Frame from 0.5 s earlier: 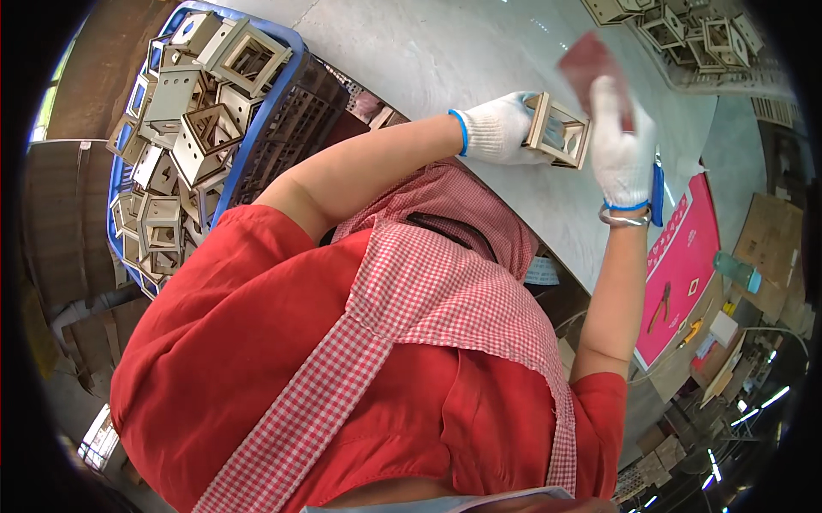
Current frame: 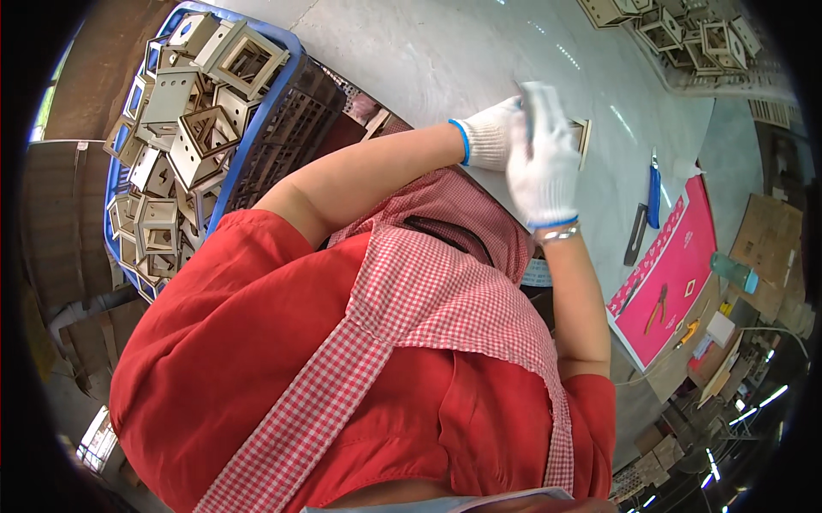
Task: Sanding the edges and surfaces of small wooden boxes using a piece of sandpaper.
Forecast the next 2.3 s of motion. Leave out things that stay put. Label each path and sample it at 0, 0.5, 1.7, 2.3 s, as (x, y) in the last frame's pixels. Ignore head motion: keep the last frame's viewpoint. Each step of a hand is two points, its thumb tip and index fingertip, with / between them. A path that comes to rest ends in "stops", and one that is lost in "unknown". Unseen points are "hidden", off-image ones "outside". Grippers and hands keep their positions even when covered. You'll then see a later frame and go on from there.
small wooden box: (565, 139) (547, 130) (542, 106) (552, 127)
reddish-brown sandpaper: (528, 109) (549, 78) (592, 110) (589, 142)
left hand: (529, 152)/(532, 144) (543, 156)/(547, 148) (542, 119)/(535, 119) (538, 146)/(534, 147)
right hand: (521, 115)/(529, 86) (542, 93)/(553, 84) (578, 125)/(584, 120) (575, 143)/(594, 128)

